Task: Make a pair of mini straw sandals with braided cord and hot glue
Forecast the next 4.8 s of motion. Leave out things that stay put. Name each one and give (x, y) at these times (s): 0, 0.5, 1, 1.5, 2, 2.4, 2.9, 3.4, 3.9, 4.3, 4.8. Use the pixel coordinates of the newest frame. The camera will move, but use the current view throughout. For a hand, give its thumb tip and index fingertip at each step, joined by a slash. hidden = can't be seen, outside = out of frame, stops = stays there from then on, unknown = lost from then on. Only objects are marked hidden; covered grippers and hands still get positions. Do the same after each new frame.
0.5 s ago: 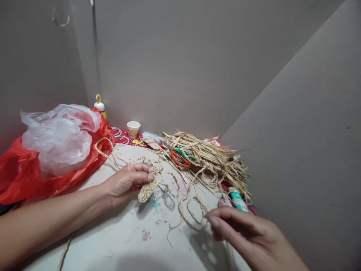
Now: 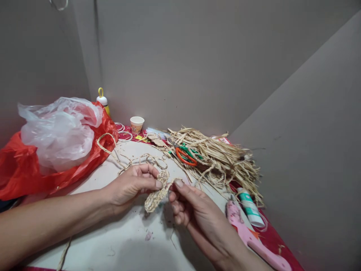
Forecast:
braided straw sole with trailing cord: (157, 193) (159, 197) (159, 199) (160, 203) (162, 203) (161, 204) (159, 200) (166, 191) (195, 226) (197, 226) (192, 219)
left hand: (166, 187)/(158, 178) (168, 190)/(159, 182) (168, 190)/(160, 183) (167, 194)/(161, 187) (168, 193)/(159, 187) (166, 196)/(158, 188) (164, 191)/(155, 185) (167, 196)/(159, 187) (164, 203)/(183, 199) (168, 214)/(182, 222) (160, 210)/(176, 209)
right hand: (174, 182)/(170, 194) (172, 185)/(171, 188) (169, 190)/(170, 187) (168, 193)/(173, 193) (171, 199)/(170, 194) (169, 203)/(170, 194) (166, 218)/(170, 189) (166, 203)/(171, 204) (204, 238)/(217, 242) (207, 233)/(218, 237) (204, 227)/(212, 232)

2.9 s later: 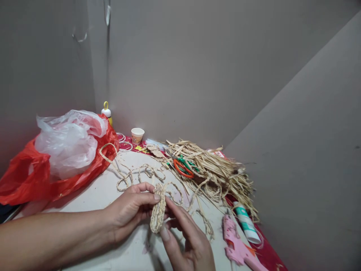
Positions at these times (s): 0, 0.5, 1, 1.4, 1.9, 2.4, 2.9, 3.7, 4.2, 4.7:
braided straw sole with trailing cord: (159, 209) (165, 200) (191, 235) (193, 234) (189, 227) (187, 224) (190, 217) (187, 212) (188, 211) (184, 215)
left hand: (163, 199)/(155, 194) (166, 204)/(158, 195) (163, 211)/(180, 207) (166, 222)/(180, 230) (159, 218)/(174, 218) (157, 216)/(173, 214) (164, 208)/(176, 209) (162, 220)/(174, 220) (159, 219)/(175, 220) (172, 218)/(162, 221)
right hand: (164, 226)/(168, 198) (165, 212)/(169, 213) (200, 246)/(211, 251) (202, 240)/(213, 246) (199, 234)/(207, 241) (199, 231)/(204, 234) (198, 224)/(189, 202) (185, 209)/(189, 227) (186, 207)/(186, 224) (174, 222)/(173, 225)

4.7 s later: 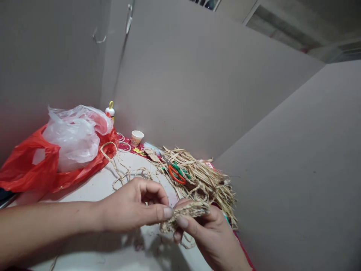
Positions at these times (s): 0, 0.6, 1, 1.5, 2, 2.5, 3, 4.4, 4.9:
braided straw sole with trailing cord: (185, 213) (177, 199) (163, 181) (160, 168) (167, 169) (180, 167) (187, 161) (170, 164) (169, 159)
left hand: (175, 214)/(165, 217) (171, 192)/(159, 195) (163, 178)/(152, 179) (158, 167)/(150, 175) (148, 159)/(160, 164) (152, 186)/(170, 168) (157, 180)/(160, 172) (158, 165)/(155, 170) (154, 169)/(153, 169)
right hand: (175, 219)/(174, 221) (174, 194)/(172, 204) (163, 173)/(158, 181) (156, 162)/(157, 175) (166, 164)/(163, 176) (174, 164)/(171, 179) (188, 159)/(182, 164) (170, 162)/(164, 166) (160, 167)/(159, 165)

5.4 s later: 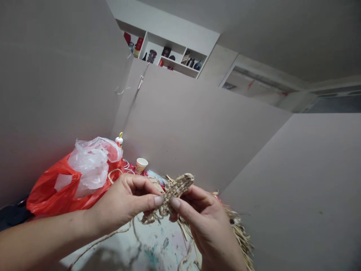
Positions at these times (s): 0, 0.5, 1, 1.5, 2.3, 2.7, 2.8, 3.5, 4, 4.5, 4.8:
braided straw sole with trailing cord: (174, 193) (183, 189) (182, 187) (173, 197) (168, 205) (169, 208) (166, 212) (182, 188) (167, 201) (177, 206) (187, 207)
left hand: (166, 202)/(165, 207) (161, 213)/(177, 194) (158, 209)/(173, 198) (161, 184)/(154, 199) (166, 198)/(159, 201) (164, 193)/(159, 201) (167, 200)/(161, 205) (168, 201)/(164, 197) (156, 202)/(159, 211) (155, 181)/(159, 181) (146, 177)/(158, 158)
right hand: (170, 199)/(170, 201) (177, 194)/(176, 196) (177, 189)/(177, 190) (168, 201)/(165, 195) (163, 213)/(161, 203) (164, 222)/(160, 209) (159, 224)/(157, 213) (176, 195)/(175, 190) (169, 207)/(164, 199) (180, 209)/(181, 222) (188, 211)/(191, 221)

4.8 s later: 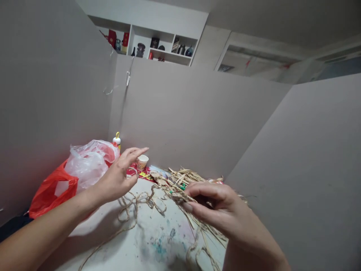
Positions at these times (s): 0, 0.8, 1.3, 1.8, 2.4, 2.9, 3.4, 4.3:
braided straw sole with trailing cord: (180, 198) (174, 195) (182, 186) (211, 179) (222, 170) (227, 172) (227, 173) (193, 173)
left hand: (140, 174)/(150, 153) (142, 194)/(156, 186) (153, 182)/(168, 179) (179, 175)/(201, 166) (205, 178)/(198, 175) (189, 182)/(216, 172) (199, 193)/(227, 182) (192, 178)/(188, 164)
right hand: (181, 201)/(186, 211) (172, 202)/(178, 207) (186, 193)/(184, 196) (216, 179)/(205, 183) (227, 165)/(218, 164) (233, 162)/(226, 160) (233, 159)/(225, 160) (195, 167)/(189, 166)

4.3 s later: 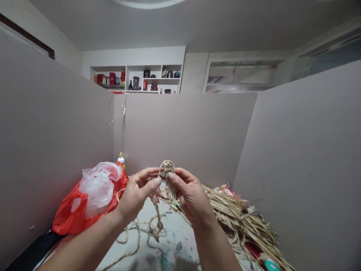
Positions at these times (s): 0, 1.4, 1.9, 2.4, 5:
braided straw sole with trailing cord: (168, 178) (168, 219) (172, 228) (187, 214) (169, 227)
left hand: (163, 181)/(165, 171) (171, 220)/(171, 229) (173, 230)/(175, 237) (164, 214)/(165, 199) (172, 231)/(171, 236)
right hand: (168, 173)/(166, 173) (173, 225)/(167, 216) (176, 236)/(172, 224) (190, 220)/(198, 225) unknown

